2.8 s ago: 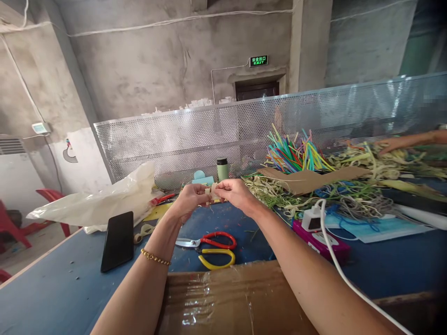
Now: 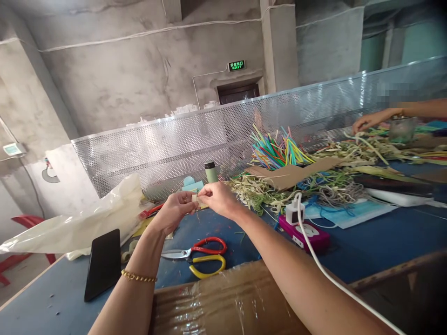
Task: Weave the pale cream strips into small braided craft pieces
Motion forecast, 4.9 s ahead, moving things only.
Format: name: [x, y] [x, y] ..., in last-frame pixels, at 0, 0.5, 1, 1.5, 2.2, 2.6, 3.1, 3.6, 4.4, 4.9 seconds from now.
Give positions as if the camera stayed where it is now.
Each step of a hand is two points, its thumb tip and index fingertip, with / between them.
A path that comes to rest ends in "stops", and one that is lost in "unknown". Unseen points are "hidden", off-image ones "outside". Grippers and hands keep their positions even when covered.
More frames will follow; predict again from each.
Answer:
pale cream woven strip piece: [196, 198] [197, 202] [201, 205] [198, 197] [195, 197] [201, 193] [201, 194] [197, 190] stops
left hand: [201, 206]/[201, 201] [203, 211]/[204, 200] [207, 217]/[204, 212] [200, 203]/[192, 205] [197, 194]/[189, 199] [202, 195]/[193, 198] [203, 197]/[195, 201] [198, 193]/[193, 197] [199, 190]/[191, 196] [202, 192]/[193, 197]
right hand: [198, 199]/[199, 200] [203, 203]/[199, 200] [207, 209]/[201, 205] [201, 192]/[206, 196] [201, 195]/[203, 200] [201, 184]/[204, 191] [198, 186]/[200, 195] [195, 189]/[204, 195] [194, 188]/[205, 193] [198, 182]/[205, 193]

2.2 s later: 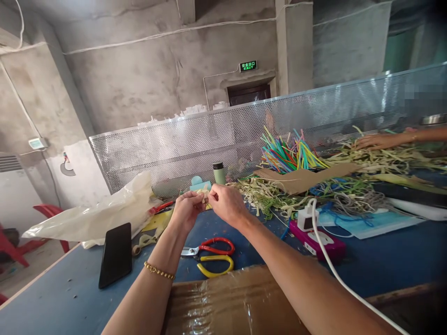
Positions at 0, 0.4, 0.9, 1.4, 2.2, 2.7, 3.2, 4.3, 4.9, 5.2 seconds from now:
pale cream woven strip piece: [205, 196] [211, 193] [211, 194] [207, 190] [207, 191] [209, 190] [212, 193] [205, 189] [203, 189] [207, 186]
left hand: [208, 194]/[199, 198] [213, 195]/[204, 198] [214, 197]/[205, 200] [209, 193]/[204, 196] [210, 190]/[201, 196] [213, 192]/[204, 197] [215, 193]/[207, 200] [208, 190]/[201, 195] [201, 186]/[192, 194] [206, 187]/[198, 195]
right hand: [211, 195]/[212, 200] [211, 184]/[214, 191] [209, 186]/[210, 195] [206, 189]/[214, 195] [205, 188]/[215, 193] [209, 182]/[215, 194] [208, 184]/[217, 191] [206, 193]/[210, 198] [207, 196]/[212, 199] [203, 190]/[208, 195]

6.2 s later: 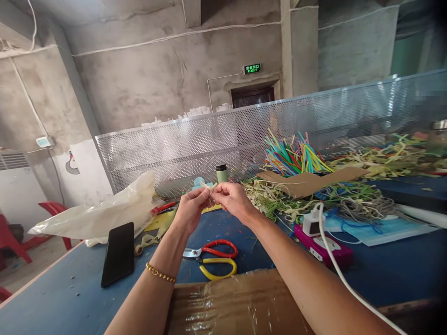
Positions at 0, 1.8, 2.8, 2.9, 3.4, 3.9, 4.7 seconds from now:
pale cream woven strip piece: [211, 189] [214, 200] [216, 194] [215, 194] [211, 197] stops
left hand: [211, 189]/[213, 195] [220, 196]/[218, 209] [217, 193]/[215, 198] [218, 195]/[214, 199] [214, 192]/[209, 202] [215, 196]/[215, 195] [223, 200]/[220, 203]

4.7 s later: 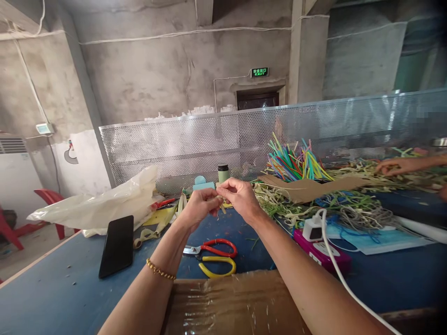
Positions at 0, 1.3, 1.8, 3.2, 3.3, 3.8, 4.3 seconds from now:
pale cream woven strip piece: [219, 197] [218, 192] [215, 186] [217, 194] [218, 193] [221, 203] [220, 196]
left hand: [227, 199]/[223, 202] [225, 196]/[221, 204] [218, 191]/[217, 195] [224, 198]/[223, 201] [223, 195]/[222, 200] [229, 200]/[224, 209] [223, 198]/[224, 201]
right hand: [216, 189]/[219, 193] [222, 185]/[230, 197] [216, 190]/[218, 198] [219, 187]/[222, 190] [218, 189]/[222, 192] [217, 192]/[218, 197] [219, 186]/[219, 193]

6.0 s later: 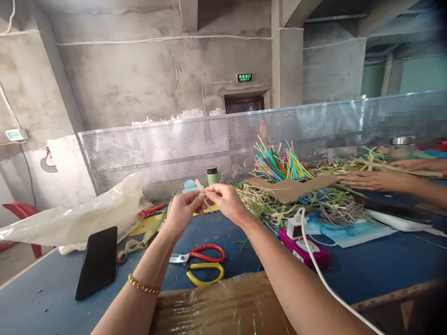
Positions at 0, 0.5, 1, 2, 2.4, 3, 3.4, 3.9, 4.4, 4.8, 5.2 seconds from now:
pale cream woven strip piece: [201, 191] [204, 196] [203, 199] [202, 195] [204, 199] [204, 201] [206, 202] [207, 205] [206, 203] [204, 200] [202, 201]
right hand: [205, 192]/[204, 197] [206, 197]/[207, 201] [206, 200]/[208, 204] [202, 193]/[205, 195] [204, 194]/[205, 201] [207, 196]/[208, 202] [208, 197]/[211, 203] [203, 200]/[207, 206] [204, 200]/[207, 205] [210, 192]/[210, 198] [206, 200]/[207, 204]

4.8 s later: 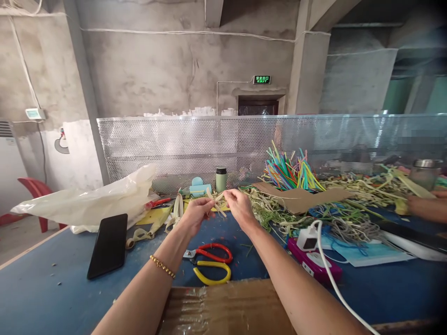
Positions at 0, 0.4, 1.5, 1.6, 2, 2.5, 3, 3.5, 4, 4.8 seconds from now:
left hand: [219, 201]/[216, 204] [219, 200]/[218, 204] [221, 208]/[217, 214] [221, 208]/[217, 215] [220, 204]/[219, 208] [219, 202]/[218, 203] [220, 206]/[219, 205] [221, 209]/[219, 212] [219, 207]/[218, 209] [222, 207]/[218, 213]
right hand: [222, 192]/[221, 198] [218, 200]/[218, 204] [218, 204]/[220, 208] [219, 204]/[220, 208] [224, 199]/[224, 203] [215, 205]/[216, 209] [213, 210]/[214, 212] [216, 211]/[216, 211] [212, 208]/[217, 211] [217, 202]/[224, 209]

